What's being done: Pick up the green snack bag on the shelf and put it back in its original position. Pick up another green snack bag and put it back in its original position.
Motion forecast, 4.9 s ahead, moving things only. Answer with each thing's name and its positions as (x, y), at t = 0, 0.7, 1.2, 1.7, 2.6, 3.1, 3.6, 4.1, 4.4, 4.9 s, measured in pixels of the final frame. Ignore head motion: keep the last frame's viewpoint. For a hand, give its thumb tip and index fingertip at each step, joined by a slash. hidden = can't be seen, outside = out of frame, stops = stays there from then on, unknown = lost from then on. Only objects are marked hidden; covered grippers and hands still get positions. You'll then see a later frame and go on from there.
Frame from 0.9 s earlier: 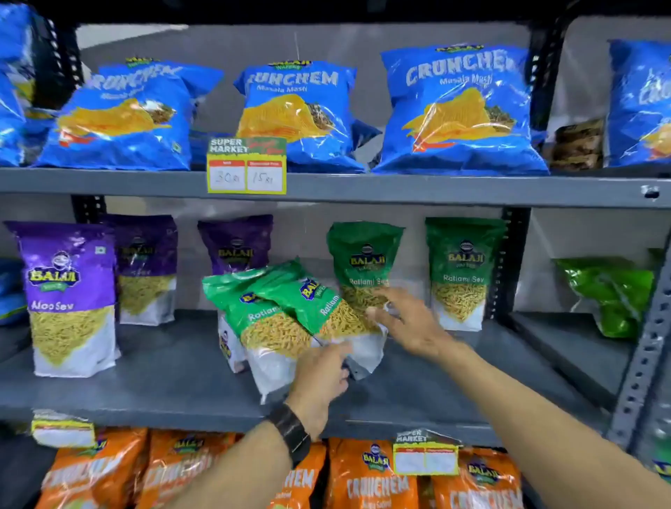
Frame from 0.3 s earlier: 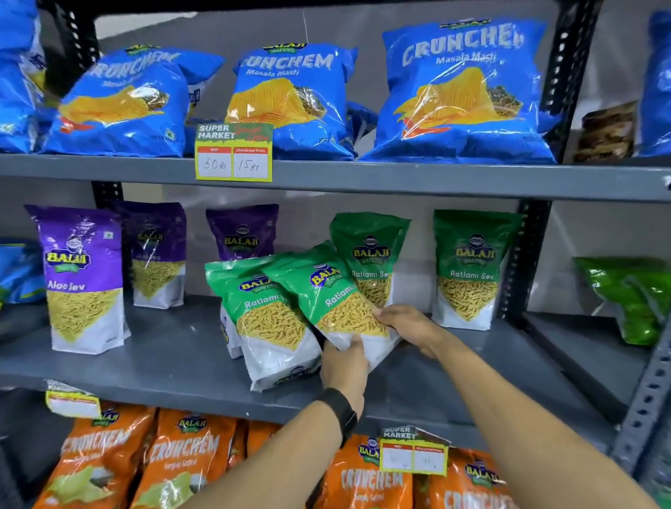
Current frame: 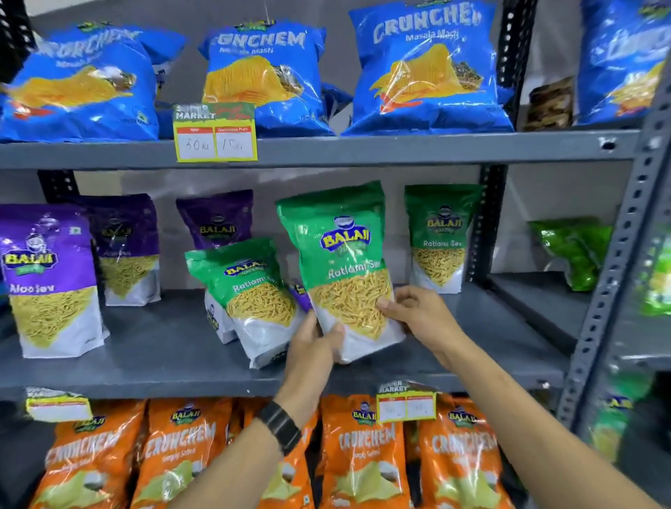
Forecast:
green Ratlami Sev snack bag: (345, 271) (354, 287) (448, 258) (460, 264) stops
green Ratlami Sev snack bag: (253, 300) (253, 300) (253, 300) (253, 300) (254, 301) (211, 298) (201, 303) (325, 274) (347, 272) (341, 272)
left hand: (341, 326)/(340, 319) (324, 356)/(330, 321) (435, 303)/(411, 288) (444, 313)/(425, 288) (256, 315)/(254, 325) (176, 366)/(178, 336) (157, 387)/(157, 344) (304, 330)/(297, 302) (326, 321)/(317, 294) (271, 295)/(275, 277)
right hand: (377, 302)/(383, 307) (380, 345)/(391, 335) (460, 303)/(466, 296) (471, 308)/(488, 306) (282, 312)/(293, 318) (223, 376)/(233, 354) (217, 398)/(238, 354) (340, 337)/(346, 316) (355, 327)/(369, 305) (357, 327)/(357, 318)

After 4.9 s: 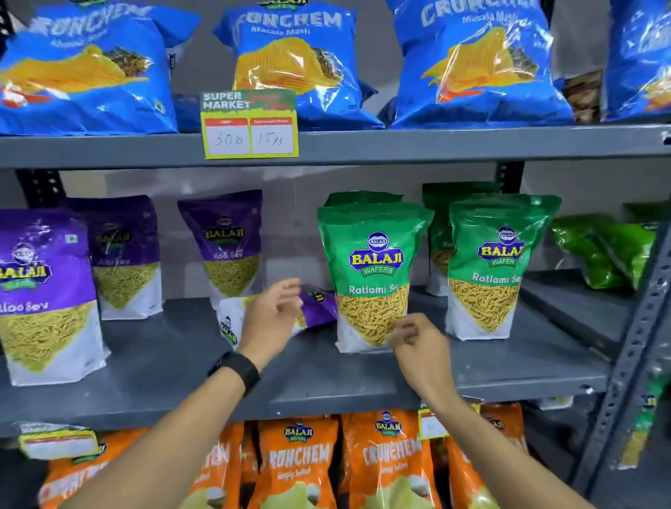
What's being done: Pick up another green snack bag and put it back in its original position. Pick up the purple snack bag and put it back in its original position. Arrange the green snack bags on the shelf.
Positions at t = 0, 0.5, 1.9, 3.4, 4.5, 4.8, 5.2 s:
purple Aloo Sev snack bag: (281, 315) (247, 312) (171, 342) (171, 290) (180, 289) stops
left hand: (296, 305)/(298, 285) (247, 301)/(243, 311) (186, 409)/(189, 369) (162, 350)/(166, 328) (362, 327)/(349, 302) (367, 332)/(361, 301) (368, 334)/(362, 301)
right hand: (393, 338)/(393, 328) (268, 323)/(273, 335) (270, 410)/(262, 348) (209, 344)/(219, 319) (395, 314)/(407, 297) (402, 323)/(409, 302) (403, 323)/(411, 301)

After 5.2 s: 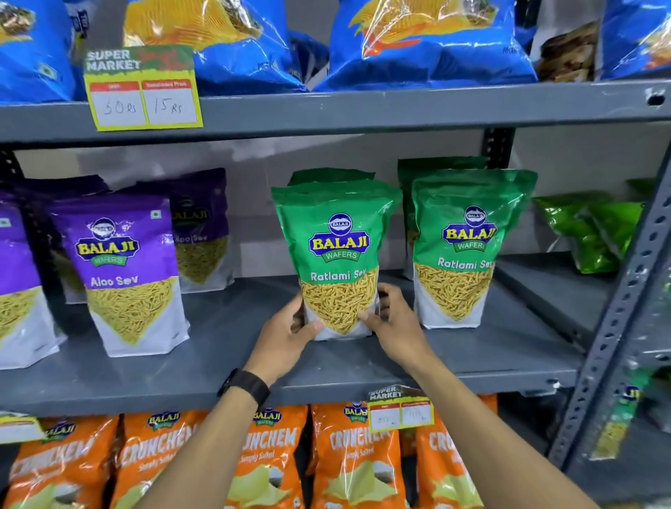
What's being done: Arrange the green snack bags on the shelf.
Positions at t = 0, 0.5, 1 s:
left hand: (322, 322)/(319, 288) (322, 327)/(332, 291) (450, 302)/(418, 273)
right hand: (360, 311)/(373, 287) (439, 309)/(449, 282) (469, 302)/(488, 275)

